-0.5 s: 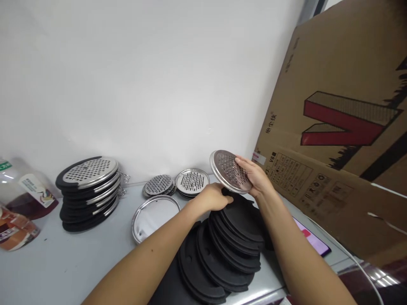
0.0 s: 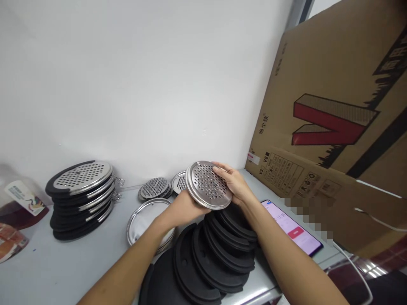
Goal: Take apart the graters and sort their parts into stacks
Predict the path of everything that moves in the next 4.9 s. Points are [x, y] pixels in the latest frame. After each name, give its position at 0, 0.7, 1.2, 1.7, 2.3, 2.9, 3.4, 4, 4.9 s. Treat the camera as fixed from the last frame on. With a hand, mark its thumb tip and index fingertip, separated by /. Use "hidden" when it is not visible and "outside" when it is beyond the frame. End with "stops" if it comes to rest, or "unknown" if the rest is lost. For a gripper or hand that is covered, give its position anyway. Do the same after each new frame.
perforated steel lid: [211, 184] [221, 170] [200, 177] [187, 184] [196, 180] [173, 198] [181, 182] [166, 188] [166, 188]
solid steel base plate: [198, 198] [210, 178] [174, 171] [159, 170] [153, 223] [140, 227] stops
perforated disc with a colorful side: hidden hidden [200, 188] [196, 188] [202, 183] [162, 179] [155, 185] [150, 188] [150, 188]
black plastic holder: [237, 220] [237, 220] [237, 220] [237, 220] [237, 220] [237, 220] [237, 220] [237, 220] [257, 201]
black plastic holder: [231, 236] [231, 236] [231, 236] [231, 236] [231, 236] [231, 236] [231, 236] [232, 225] [221, 236]
left hand: [217, 208]/[217, 181] [220, 202]/[217, 171] [158, 161]/[175, 159] [152, 168]/[152, 166] [137, 206]/[141, 199] [148, 179]/[151, 180] [143, 181]/[142, 180] [159, 275]/[162, 251] unknown
right hand: [213, 168]/[212, 163] [227, 174]/[217, 152] [227, 165]/[207, 168] [205, 182]/[201, 174] [212, 174]/[209, 171] [201, 178]/[194, 177] [194, 172]/[196, 167] [222, 203]/[217, 190] [244, 209]/[244, 207]

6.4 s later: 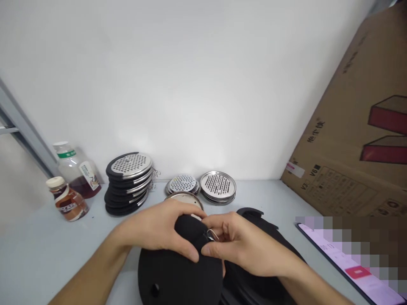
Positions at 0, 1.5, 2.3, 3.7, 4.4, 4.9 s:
black plastic holder: [181, 267] [197, 270] [210, 268] [259, 190] stops
black plastic holder: [261, 227] [261, 227] [261, 227] [271, 246] [272, 231] [200, 250]
metal snap clip: [212, 236] [207, 224] hidden hidden hidden hidden
left hand: [194, 249]/[207, 217] [202, 260]/[198, 223] [205, 247]/[197, 218] [258, 200]/[257, 192] [277, 259]/[286, 232] [209, 205]/[209, 203]
right hand: [203, 247]/[194, 236] [214, 228]/[210, 234] [250, 200]/[244, 201] [270, 222]/[265, 225] [257, 208]/[264, 220] [235, 203]/[224, 200]

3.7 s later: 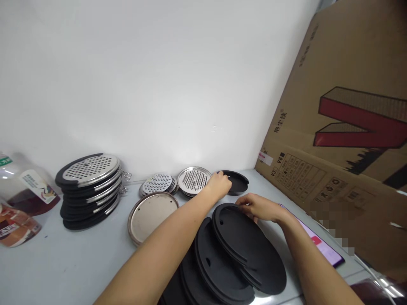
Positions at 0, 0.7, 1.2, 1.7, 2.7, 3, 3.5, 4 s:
black plastic holder: [233, 182] [225, 183] stops
black plastic holder: [243, 235] [238, 223] [152, 264] [157, 286] [166, 283] [166, 279] [175, 286] [165, 193]
metal snap clip: hidden hidden [188, 203] [184, 230] [184, 222] [184, 221] [184, 224] hidden
left hand: [232, 191]/[232, 184] [237, 253]/[247, 224] [168, 209]/[171, 206] [167, 240]/[172, 235] [171, 239]/[181, 221] [171, 234]/[179, 221] [184, 249]/[188, 237] [153, 184]/[154, 181]
right hand: [242, 211]/[238, 215] [227, 202]/[235, 211] [197, 202]/[190, 199] [193, 232]/[176, 224] [196, 234]/[181, 219] [195, 223]/[186, 229] [189, 224]/[185, 244] [229, 198]/[229, 201]

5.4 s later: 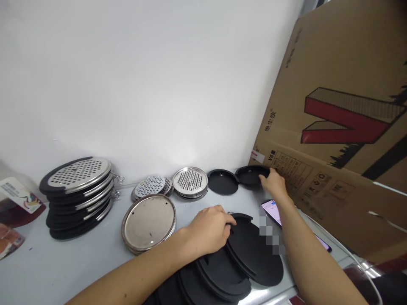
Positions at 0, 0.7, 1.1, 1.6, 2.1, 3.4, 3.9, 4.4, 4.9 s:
black plastic holder: [254, 248] [255, 219] [207, 219] [155, 283] [152, 281] [239, 195] [229, 191] stops
black plastic holder: [224, 271] [224, 271] [224, 271] [224, 271] [224, 271] [224, 271] [224, 271] [220, 244] [169, 199]
metal snap clip: hidden hidden hidden [182, 225] [180, 221] [247, 231] [246, 230] hidden hidden
left hand: [230, 226]/[237, 223] [228, 201]/[234, 200] [191, 208]/[197, 231] [156, 228]/[168, 216] [153, 231]/[165, 223] [234, 196]/[245, 196] [238, 216]/[232, 197] [231, 273]/[235, 259] [148, 191]/[155, 175]
right hand: [261, 173]/[267, 169] [249, 174]/[233, 171] [218, 194]/[207, 180] [184, 229]/[174, 224] [189, 227]/[180, 224] [252, 229]/[248, 230] [251, 227]/[249, 223] [243, 227]/[240, 224] [219, 194]/[212, 176]

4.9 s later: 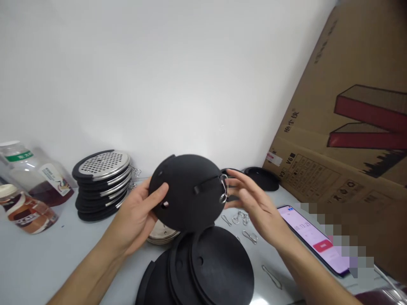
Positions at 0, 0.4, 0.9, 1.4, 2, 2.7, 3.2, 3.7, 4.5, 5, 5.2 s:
black plastic holder: [187, 193] [170, 260] [170, 275] [173, 272] [173, 276] [194, 260] [246, 187] [242, 188] [240, 192] stops
black plastic holder: [223, 266] [223, 266] [223, 266] [223, 266] [223, 266] [223, 266] [223, 266] [223, 266] [205, 213] [187, 230] [176, 252]
metal snap clip: [224, 188] [187, 211] [192, 223] [192, 221] [188, 220] [241, 228] [267, 232] [263, 231] hidden hidden hidden
metal snap clip: hidden hidden hidden hidden hidden hidden hidden hidden hidden [207, 195] [205, 211]
left hand: [169, 184]/[174, 169] [175, 220]/[185, 203] [177, 224]/[188, 217] [175, 219]/[186, 213] [177, 221]/[188, 214] [183, 217]/[183, 217] [273, 188]/[270, 192] [268, 190]/[268, 186] [200, 199]/[205, 200] [177, 193]/[181, 196] [173, 200]/[176, 207]
right hand: [237, 192]/[229, 174] [192, 216]/[181, 207] [201, 223]/[186, 219] [202, 224]/[189, 215] [199, 225]/[187, 216] [214, 197]/[203, 207] [276, 236]/[269, 238] [270, 239]/[264, 238] [232, 188]/[222, 187] [212, 190]/[210, 193] [211, 205]/[203, 190]

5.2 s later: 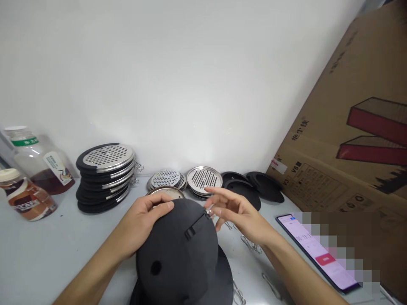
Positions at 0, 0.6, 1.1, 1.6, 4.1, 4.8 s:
black plastic holder: [178, 252] [172, 258] [183, 254] [187, 249] [239, 180] [239, 180]
black plastic holder: [221, 280] [221, 280] [221, 280] [221, 280] hidden [174, 256]
metal snap clip: [210, 213] [207, 219] [207, 210] [208, 204] hidden hidden
metal snap clip: hidden [241, 292] [241, 292] [241, 292] [241, 292] [199, 209]
left hand: [178, 199]/[180, 207] [172, 204]/[174, 207] [180, 214]/[187, 205] [181, 211]/[188, 199] unknown
right hand: [217, 207]/[209, 191] [212, 221]/[204, 213] [216, 218]/[205, 209] [215, 204]/[203, 206] [250, 186]/[256, 180] [208, 208]/[199, 206]

